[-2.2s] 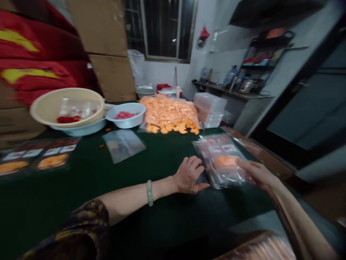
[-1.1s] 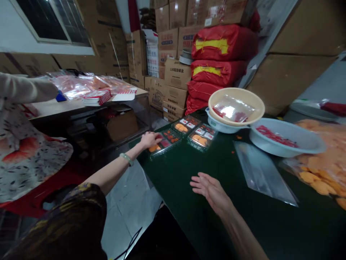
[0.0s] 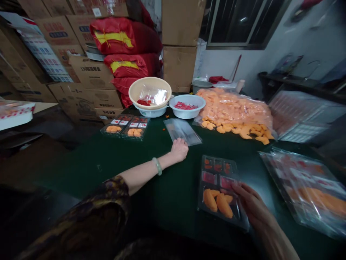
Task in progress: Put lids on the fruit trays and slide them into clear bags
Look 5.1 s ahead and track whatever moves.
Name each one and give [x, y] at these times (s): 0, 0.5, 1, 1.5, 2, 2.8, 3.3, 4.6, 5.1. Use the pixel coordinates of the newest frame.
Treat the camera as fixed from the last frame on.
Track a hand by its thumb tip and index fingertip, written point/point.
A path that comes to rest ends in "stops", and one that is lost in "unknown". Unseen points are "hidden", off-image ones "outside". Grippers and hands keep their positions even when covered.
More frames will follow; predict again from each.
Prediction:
fruit tray with red sachets: [219, 189] [220, 190] [219, 191] [215, 226] [228, 250] [229, 248] [232, 250] [215, 197] [208, 165]
clear plastic bag: [183, 132] [183, 133] [183, 133] [203, 154] [209, 170] [220, 166] [228, 172] [214, 167] [208, 163]
left hand: [186, 150]/[184, 147] [187, 140]/[181, 142] [184, 139]/[182, 142] [201, 167]/[192, 167] [210, 183]/[209, 186] [202, 180]/[198, 182] [203, 183]/[206, 187] [197, 186]/[200, 192] [197, 194]/[197, 199]
right hand: [230, 185]/[235, 184] [231, 184]/[234, 185] [232, 184]/[232, 183] [224, 202]/[221, 199] [240, 227]/[235, 200] [246, 231]/[239, 203] [255, 239]/[250, 211] [220, 236]/[222, 206] [214, 193]/[218, 182]

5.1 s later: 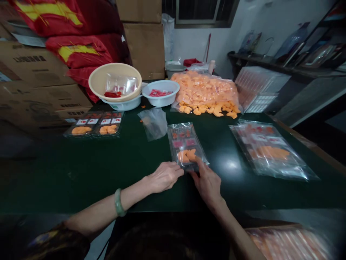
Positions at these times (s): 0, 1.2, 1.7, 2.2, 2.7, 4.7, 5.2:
fruit tray with red sachets: [185, 147] [285, 125] [267, 144] stops
clear plastic bag: [184, 145] [285, 122] [267, 142] stops
left hand: [177, 175]/[178, 180] [288, 165]/[287, 166] [183, 139]/[183, 137] [79, 120]/[79, 123] [110, 132]/[110, 128] [165, 129]/[166, 131] [162, 130]/[164, 132]
right hand: [193, 170]/[196, 160] [297, 144]/[298, 148] unknown

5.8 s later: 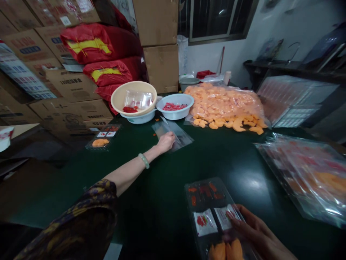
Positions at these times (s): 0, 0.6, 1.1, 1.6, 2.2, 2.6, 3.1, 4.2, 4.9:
fruit tray with white sachets: [216, 221] outside outside outside outside outside [190, 238] [198, 182] [211, 191]
clear plastic bag: [174, 134] [191, 165] [199, 176] [209, 173] [212, 179] [207, 181] [189, 202] [202, 173] [212, 189]
left hand: [174, 141]/[175, 144] [190, 186]/[190, 192] [199, 199]/[199, 205] [188, 185]/[185, 186] [183, 193]/[187, 194] [179, 214]/[182, 216] [166, 213]/[165, 226] [178, 188]/[179, 194] [179, 201]/[179, 205]
right hand: [235, 216]/[227, 213] [224, 237]/[219, 228] [227, 245]/[228, 207] [230, 244]/[220, 208] [242, 257]/[232, 215] [231, 250]/[231, 219] [210, 256]/[216, 233] [199, 205]/[201, 188] [196, 207]/[194, 206]

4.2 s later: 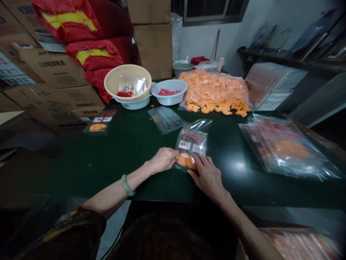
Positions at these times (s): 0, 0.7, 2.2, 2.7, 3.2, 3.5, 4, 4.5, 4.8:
fruit tray with white sachets: [190, 150] [199, 152] [296, 126] [281, 137] stops
fruit tray with white sachets: [101, 122] [101, 122] [101, 122] [101, 122] [95, 120] [104, 121] [161, 165] [197, 152] [197, 152]
clear plastic bag: [192, 143] [200, 151] [296, 124] [281, 136] stops
left hand: [174, 158]/[174, 163] [174, 167]/[174, 170] [300, 128]/[289, 134] [188, 133]/[187, 130] [103, 121]/[96, 116] [114, 127]/[112, 122] [169, 189]/[172, 164] [200, 156]/[199, 148] [199, 153]/[197, 145]
right hand: [190, 169]/[192, 157] [188, 169]/[186, 169] outside/[339, 147] unknown

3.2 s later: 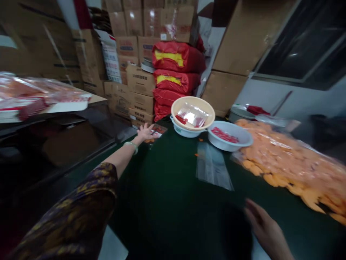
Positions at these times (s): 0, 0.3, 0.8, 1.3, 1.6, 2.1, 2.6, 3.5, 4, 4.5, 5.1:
fruit tray with white sachets: [154, 133] [161, 139] [219, 255] outside outside outside outside hidden hidden hidden hidden
clear plastic bag: [214, 165] [214, 165] [214, 165] [214, 165] [214, 165] [215, 163] [215, 164] [250, 214] [262, 237] [271, 245] [249, 238]
left hand: [157, 135]/[153, 128] [163, 146]/[162, 139] outside/[224, 253] outside/[272, 253] outside/[270, 245] [213, 187]/[216, 183] [216, 175]/[208, 174] [259, 252]/[247, 249] outside outside outside/[251, 259]
right hand: [247, 210]/[245, 201] [214, 176]/[215, 169] [245, 198]/[245, 189] outside outside outside outside outside outside outside outside

